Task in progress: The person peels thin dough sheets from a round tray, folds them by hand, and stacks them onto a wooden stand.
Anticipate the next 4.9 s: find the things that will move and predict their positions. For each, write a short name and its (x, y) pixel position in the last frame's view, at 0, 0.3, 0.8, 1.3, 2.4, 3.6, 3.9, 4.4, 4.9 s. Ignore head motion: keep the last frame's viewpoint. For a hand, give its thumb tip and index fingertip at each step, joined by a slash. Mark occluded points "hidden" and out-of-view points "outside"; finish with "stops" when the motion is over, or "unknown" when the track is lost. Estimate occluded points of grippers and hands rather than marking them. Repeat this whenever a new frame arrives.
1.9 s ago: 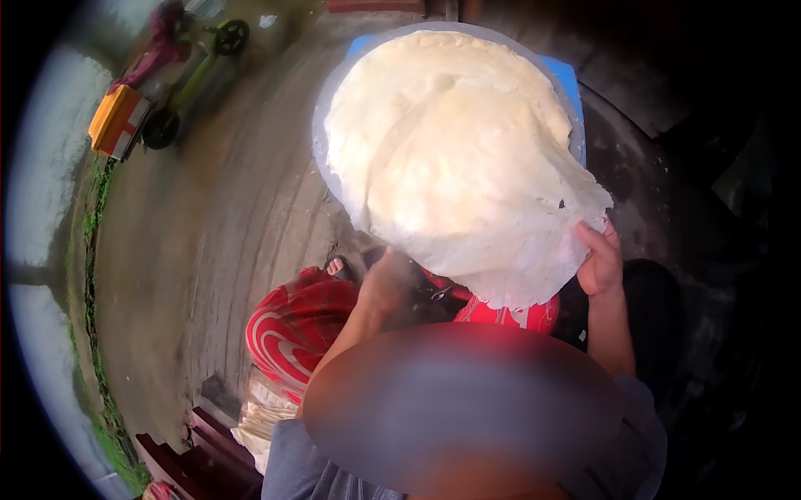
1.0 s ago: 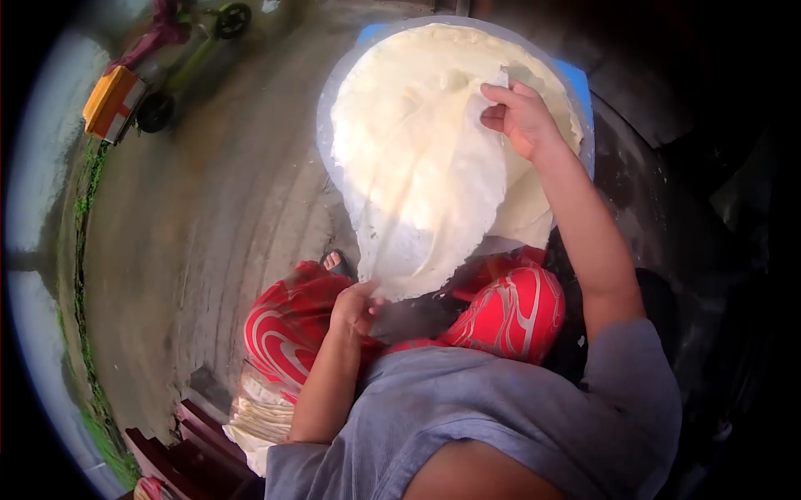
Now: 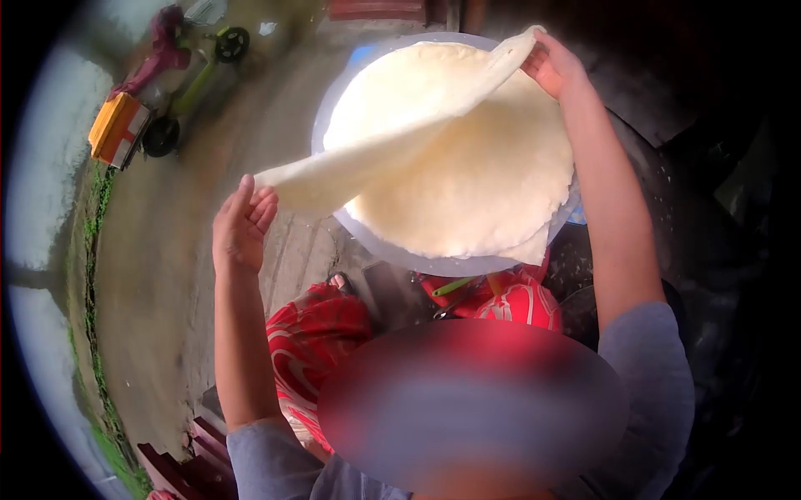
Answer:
thin pale dough sheet: (400, 144) (466, 91) (484, 192) (451, 190) (470, 189) (457, 185) (290, 362) outside (266, 488)
left hand: (245, 179)/(254, 183) (284, 162)/(287, 161) (437, 245)/(423, 211) (505, 279)/(508, 248) (432, 199)/(427, 189) (435, 235)/(424, 214) (256, 333)/(341, 307) outside/(225, 491) (291, 492)/(287, 486)
right hand: (533, 30)/(529, 35) (626, 95)/(617, 87) (600, 213)/(598, 212) (480, 219)/(482, 215) (508, 179)/(494, 175) (486, 173)/(492, 151) (294, 327)/(275, 251) (217, 499)/(204, 484) (277, 466)/(273, 456)

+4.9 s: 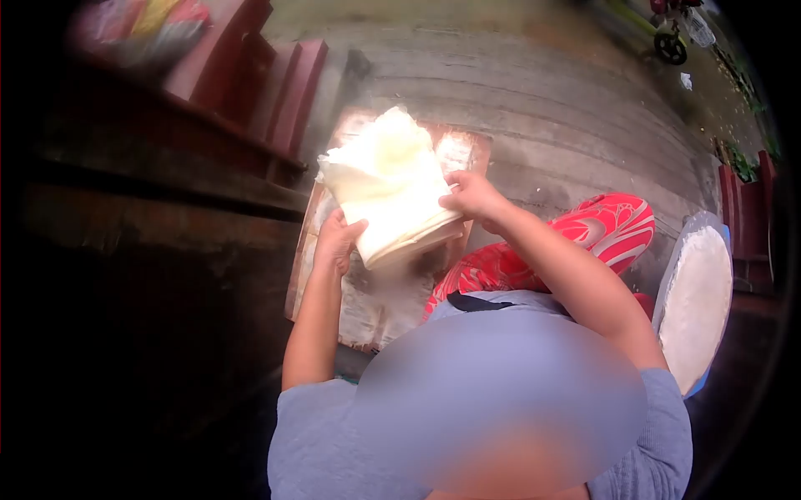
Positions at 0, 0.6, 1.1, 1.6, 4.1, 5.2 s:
thin pale dough sheet: (390, 187) (402, 191) (449, 174) stops
left hand: (366, 219)/(360, 206) (388, 185)/(385, 157) (537, 135)/(550, 121) (668, 280)/(679, 274) unknown
right hand: (438, 201)/(437, 188) (421, 272)/(394, 244) (636, 273)/(637, 260) (610, 337)/(610, 335) unknown

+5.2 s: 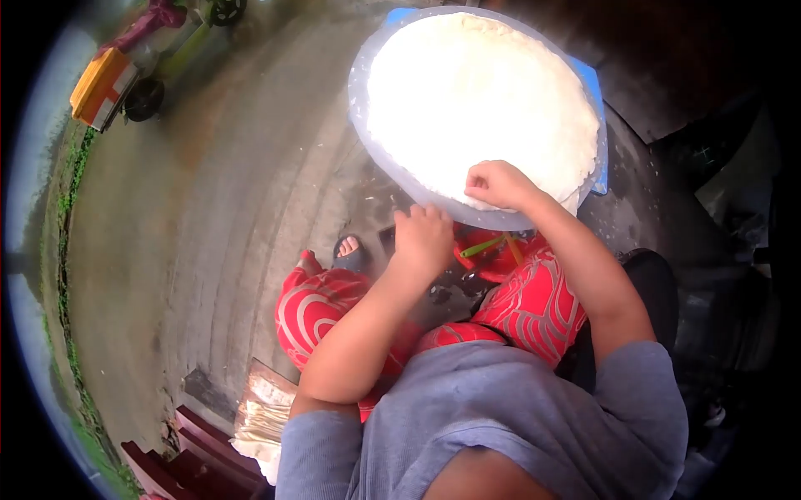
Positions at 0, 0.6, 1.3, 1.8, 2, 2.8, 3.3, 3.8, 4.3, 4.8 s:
thin pale dough sheet: (479, 110) (479, 110) (479, 110) (479, 110) (479, 110) (474, 111) (472, 112) (473, 111) (494, 113) (497, 117)
left hand: (446, 242)/(436, 220) (451, 246)/(438, 210) (447, 235)/(440, 202) (450, 241)/(441, 202) (447, 241)/(444, 205) (444, 235)/(434, 209) (436, 215)/(424, 170) (460, 208)/(448, 159) (460, 213)/(455, 191) (462, 203)/(459, 198)
right hand: (469, 195)/(474, 188) (460, 193)/(466, 189) (464, 188)/(468, 187) (444, 186)/(452, 178) (421, 181)/(434, 168) (419, 154)/(425, 157) (461, 118)/(460, 118) (439, 113)/(440, 119) (436, 70)/(452, 46) (444, 43)/(449, 42)

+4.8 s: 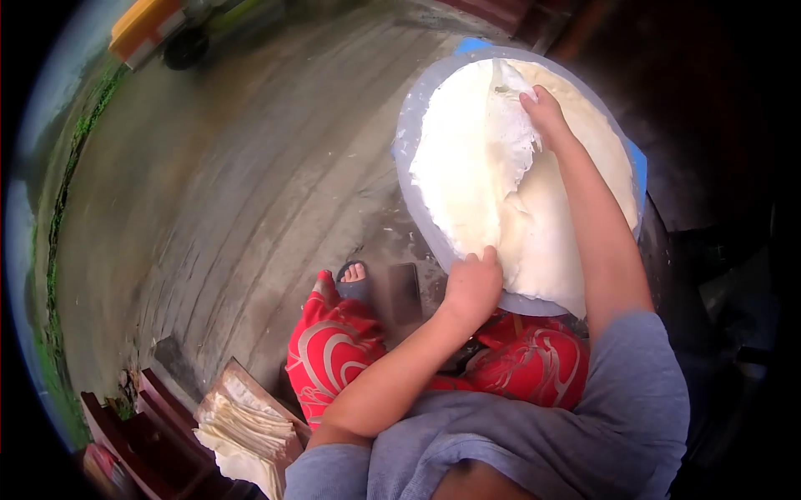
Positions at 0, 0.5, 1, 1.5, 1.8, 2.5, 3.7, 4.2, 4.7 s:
thin pale dough sheet: (538, 181) (621, 235) (702, 349) (715, 236) (706, 250) (597, 235) (586, 189) (643, 182) (600, 241)
left hand: (487, 282)/(486, 276) (528, 278)/(541, 305) (609, 314)/(610, 315) (672, 106)/(666, 104) (584, 182)/(587, 152) (453, 234)/(462, 235) (462, 194)/(468, 182) (493, 146)/(506, 137) (582, 320)/(597, 279)
right hand: (515, 99)/(520, 98) (698, 251)/(695, 243) unknown

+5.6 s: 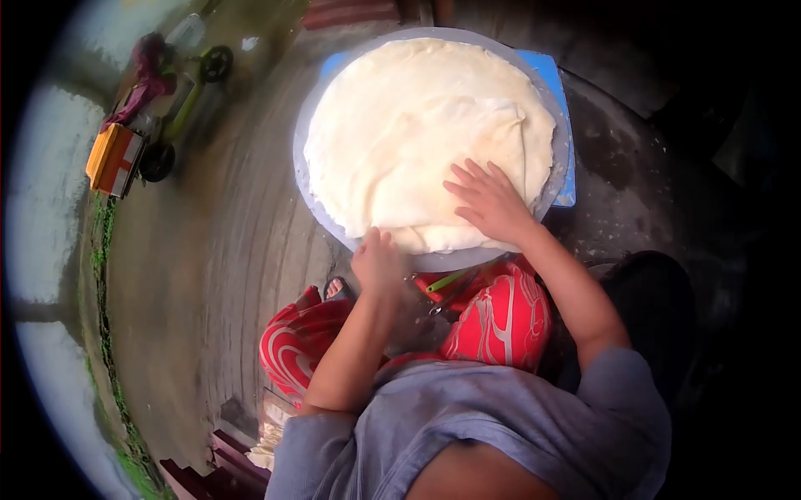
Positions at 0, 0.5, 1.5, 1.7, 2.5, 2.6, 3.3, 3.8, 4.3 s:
thin pale dough sheet: (436, 169) (460, 161) (475, 162) (477, 158) (257, 429) (252, 449) (292, 473) (294, 472) (276, 469)
left hand: (373, 226)/(378, 233) (429, 175)/(424, 176) (469, 203)/(456, 164) (456, 222)/(454, 193) (229, 460)/(230, 429) (236, 476)/(232, 453) (306, 495)/(300, 497) (290, 475)/(276, 470) (254, 471)/(243, 464)
right hand: (464, 207)/(454, 179) (482, 191)/(470, 185) (507, 183)/(528, 169) (500, 185)/(516, 173) (219, 449)/(209, 414) (221, 465)/(212, 441) (296, 469)/(284, 458) (322, 487)/(313, 496) (287, 305)/(285, 297)

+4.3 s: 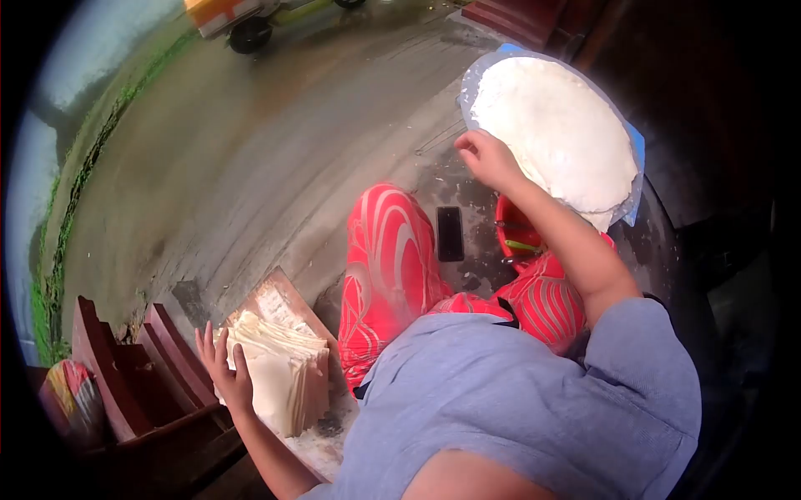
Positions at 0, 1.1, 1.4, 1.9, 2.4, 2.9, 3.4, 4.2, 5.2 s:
thin pale dough sheet: (554, 135) (557, 132) (552, 129) (567, 133) (654, 143) (700, 149) (675, 95) (559, 143) (590, 111)
left hand: (236, 347)/(227, 330) (525, 204)/(525, 190) (531, 216)/(529, 208) (535, 213)/(533, 203) (584, 178)/(596, 207) (635, 96)/(637, 101) (593, 37)/(593, 35) (501, 218)/(502, 214) (482, 94)/(484, 98)
right hand: (463, 155)/(461, 149) (554, 120)/(562, 126) (537, 105)/(546, 87) (548, 84)/(549, 91) (701, 136)/(693, 136) (765, 162)/(760, 150) (738, 153)/(733, 137) (559, 110)/(552, 104) (658, 115)/(656, 118)

